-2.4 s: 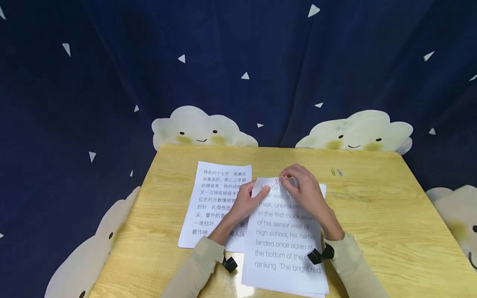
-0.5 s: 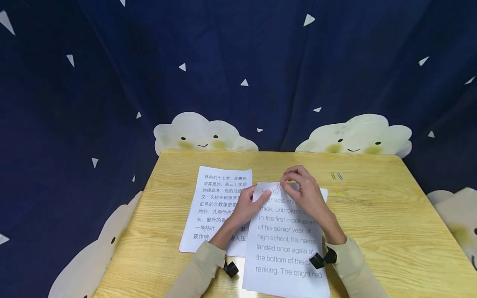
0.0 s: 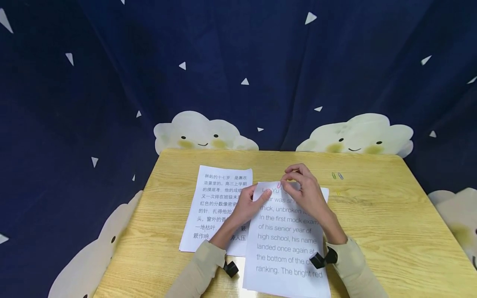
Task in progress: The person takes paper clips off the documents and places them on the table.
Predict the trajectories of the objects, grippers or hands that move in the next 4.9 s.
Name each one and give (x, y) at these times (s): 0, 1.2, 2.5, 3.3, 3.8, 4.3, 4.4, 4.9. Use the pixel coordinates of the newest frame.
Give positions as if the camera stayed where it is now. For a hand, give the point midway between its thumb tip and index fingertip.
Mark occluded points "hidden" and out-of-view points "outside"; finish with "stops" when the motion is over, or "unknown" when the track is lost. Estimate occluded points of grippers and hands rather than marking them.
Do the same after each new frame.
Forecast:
red paper clip: (279, 185) (285, 180) (293, 178) (307, 176) (324, 177) (334, 176) (335, 177) (339, 181)
right hand: (284, 182) (289, 179) (297, 176) (313, 176) (329, 176) (339, 176) (340, 176) (344, 181)

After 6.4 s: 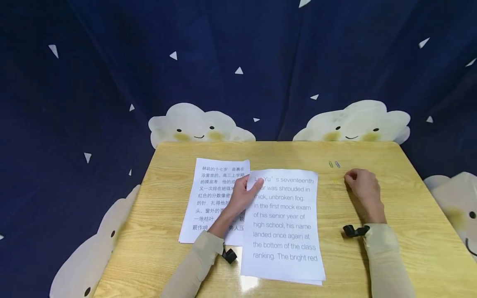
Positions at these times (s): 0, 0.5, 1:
white document with English text: (283, 223) (283, 222) (288, 208)
left hand: (266, 180) (265, 179) (266, 167)
right hand: (347, 176) (356, 172) (324, 163)

